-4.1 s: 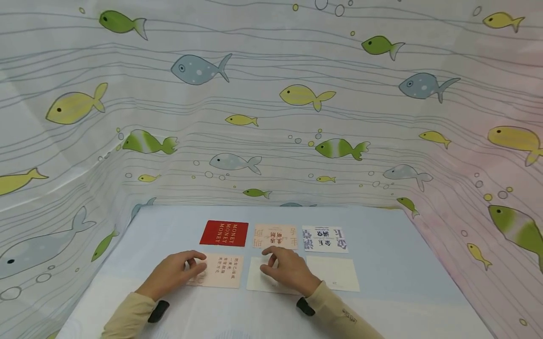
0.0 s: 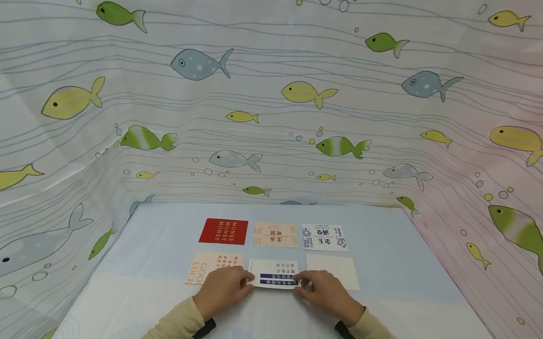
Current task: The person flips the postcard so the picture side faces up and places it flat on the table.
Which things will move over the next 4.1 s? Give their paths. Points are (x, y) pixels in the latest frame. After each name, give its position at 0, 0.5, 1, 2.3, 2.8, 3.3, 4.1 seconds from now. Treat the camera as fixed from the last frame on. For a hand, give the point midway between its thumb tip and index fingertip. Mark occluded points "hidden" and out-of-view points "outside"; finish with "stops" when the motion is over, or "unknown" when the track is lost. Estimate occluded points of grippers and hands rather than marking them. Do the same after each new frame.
left hand: (248, 286) (248, 291) (248, 283) (294, 263) (303, 266) (304, 266) (308, 262)
right hand: (289, 288) (288, 292) (288, 285) (334, 255) (346, 262) (345, 269) (352, 261)

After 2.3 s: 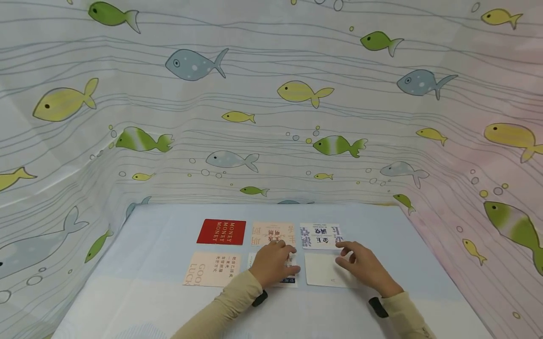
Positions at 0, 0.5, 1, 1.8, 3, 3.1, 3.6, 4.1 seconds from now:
left hand: (292, 263) (302, 265) (302, 265) (306, 261) (313, 263) (314, 268) (311, 293) (309, 289)
right hand: (332, 254) (344, 260) (343, 268) (350, 260) (352, 260) (353, 264) (349, 291) (347, 288)

